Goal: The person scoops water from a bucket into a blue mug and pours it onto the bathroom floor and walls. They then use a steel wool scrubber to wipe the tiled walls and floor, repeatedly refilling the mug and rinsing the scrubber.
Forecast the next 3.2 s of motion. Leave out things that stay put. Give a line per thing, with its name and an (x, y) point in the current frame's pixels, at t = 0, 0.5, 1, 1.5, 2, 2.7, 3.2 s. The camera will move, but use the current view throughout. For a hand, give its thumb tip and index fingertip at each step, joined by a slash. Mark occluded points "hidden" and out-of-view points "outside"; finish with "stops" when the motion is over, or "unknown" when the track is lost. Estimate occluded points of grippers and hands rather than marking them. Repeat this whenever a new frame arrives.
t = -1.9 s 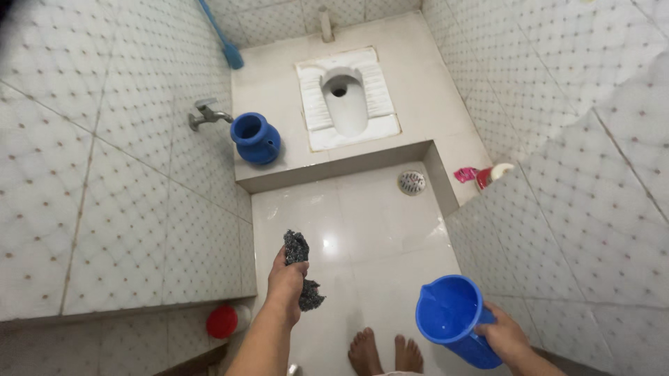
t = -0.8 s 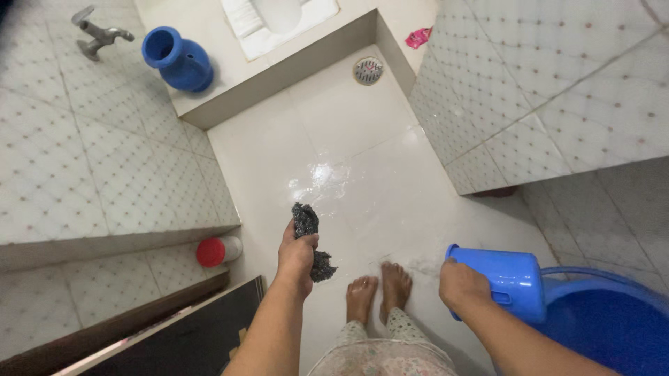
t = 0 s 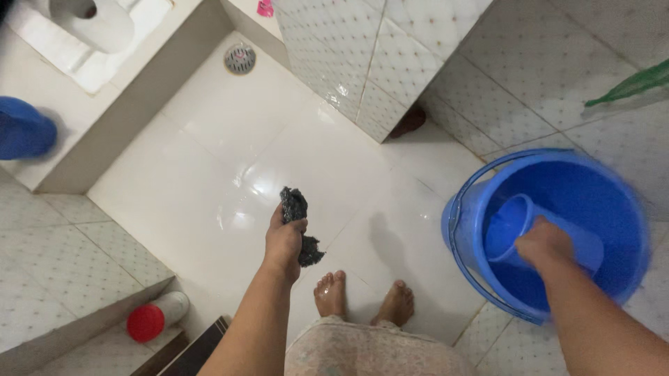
blue plastic mug: (541, 238) (512, 236) (518, 233) (523, 229) (576, 163) (505, 342) outside
steel wool scrubber: (299, 225) (327, 213) (323, 212) (306, 215) (257, 230) (312, 227) (496, 367)
left hand: (305, 223)/(291, 200) (332, 212)/(318, 198) (327, 212)/(315, 198) (311, 212)/(298, 197) (264, 229)/(247, 200) (322, 234)/(320, 190) outside/(526, 320)
right hand: (527, 238)/(536, 223) (503, 238)/(512, 230) (502, 234)/(510, 230) (511, 256)/(516, 253) (607, 183)/(587, 188) outside outside

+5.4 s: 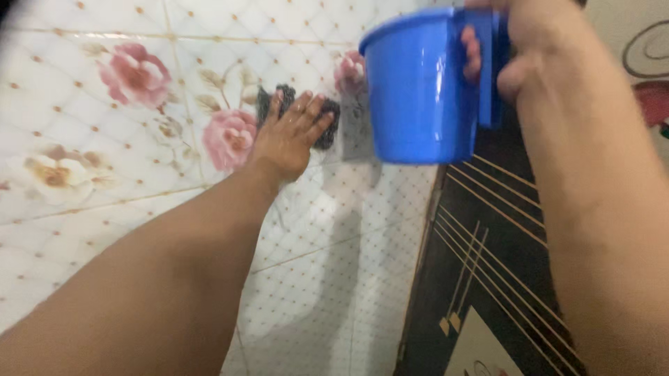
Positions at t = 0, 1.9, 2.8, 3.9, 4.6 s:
blue plastic mug: (423, 89) (429, 275) (472, 214) (488, 212) (361, 245)
steel wool scrubber: (298, 117) hidden (399, 80) (407, 132) (131, 91)
right hand: outside/(470, 6) (463, 218)/(465, 212) (512, 169)/(515, 164) (526, 172)/(529, 167) (389, 182)/(389, 176)

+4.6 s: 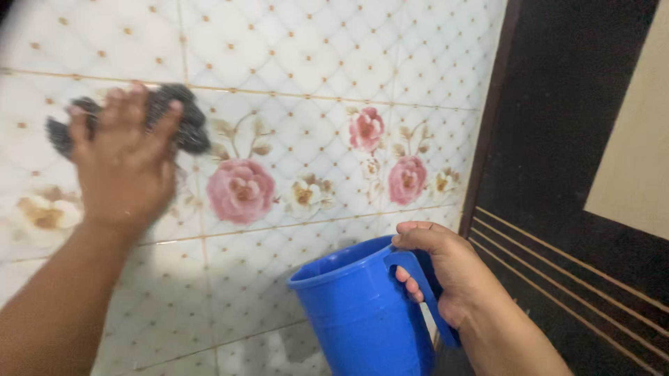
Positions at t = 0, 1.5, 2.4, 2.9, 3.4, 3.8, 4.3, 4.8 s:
blue plastic mug: (361, 311) outside (319, 157) outside outside (7, 174) outside outside
steel wool scrubber: (131, 123) outside outside outside outside outside hidden hidden
left hand: (178, 143)/(179, 108) outside outside outside outside unknown
right hand: (398, 239)/(398, 231) outside (380, 78)/(367, 92) outside outside (72, 64)/(69, 75) outside outside

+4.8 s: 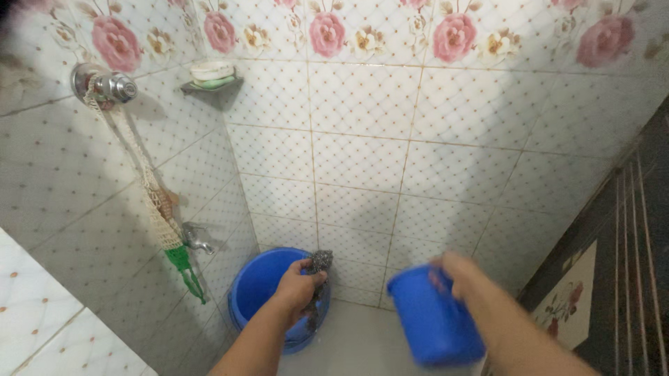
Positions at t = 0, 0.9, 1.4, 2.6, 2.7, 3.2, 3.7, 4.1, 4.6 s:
blue plastic mug: (434, 316) (437, 347) (451, 177) (335, 283) (322, 274) (282, 222) (263, 206) (256, 233) (264, 254)
steel wool scrubber: (319, 277) (332, 271) (328, 238) (265, 229) (236, 235) (205, 234) (199, 243) (193, 285) (216, 304)
left hand: (326, 275)/(314, 262) (338, 268)/(326, 254) (335, 237)/(322, 224) (276, 233)/(257, 226) (249, 236)/(228, 232) (216, 234)/(198, 238) (206, 243)/(191, 248) (196, 277)/(184, 289) (215, 296)/(205, 308)
right hand: (435, 259)/(436, 264) (457, 312)/(453, 320) (448, 116)/(475, 116) (309, 249)/(312, 243) (297, 240)/(300, 235) (265, 193)/(267, 192) (253, 196)/(247, 187) (266, 229)/(249, 220) (277, 250)/(255, 243)

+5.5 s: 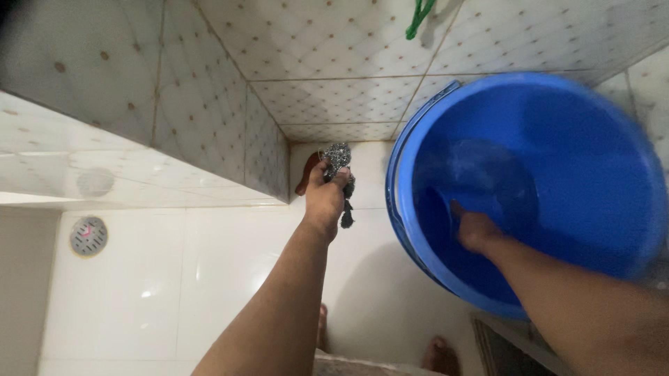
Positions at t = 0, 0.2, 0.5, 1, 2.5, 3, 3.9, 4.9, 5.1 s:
blue plastic mug: (441, 221) (434, 206) (429, 203) (374, 197) outside outside (12, 272) (182, 194) (126, 227)
steel wool scrubber: (338, 173) (334, 176) (319, 197) (243, 208) hidden outside outside (156, 284) (113, 303)
left hand: (346, 171)/(334, 161) (340, 175)/(328, 165) (325, 196)/(313, 187) (245, 205)/(228, 196) unknown
right hand: (464, 227)/(456, 199) (456, 210)/(455, 190) (454, 198)/(457, 194) (415, 186)/(409, 170) unknown

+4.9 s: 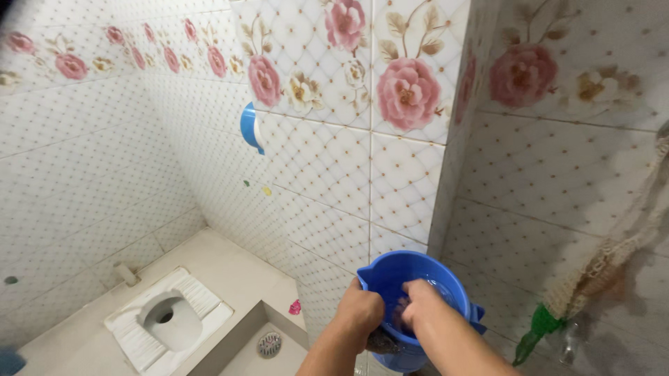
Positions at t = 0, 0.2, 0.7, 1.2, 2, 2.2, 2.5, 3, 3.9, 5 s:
blue plastic mug: (413, 305) (390, 306) (359, 264) (370, 278) (332, 287) (316, 307) (278, 345) (264, 372) (230, 272) (191, 244)
steel wool scrubber: (383, 341) (369, 336) (333, 294) (341, 315) (311, 326) (293, 351) outside outside outside (189, 344)
left hand: (375, 302)/(374, 277) (361, 300)/(360, 278) (331, 267)/(325, 244) (332, 283)/(333, 257) (302, 296)/(298, 270) (284, 322)/(280, 297) (248, 365)/(246, 338) (219, 375)/outside (216, 363)/(199, 366) (187, 330)/(164, 335)
right hand: (401, 283)/(396, 285) (389, 191)/(385, 191) (386, 121)/(385, 135) (363, 261)/(355, 264) (330, 159)/(335, 169) (319, 270)/(338, 277) (305, 330)/(314, 336) (283, 362)/(285, 367) (232, 259)/(232, 264) (200, 239)/(206, 243)

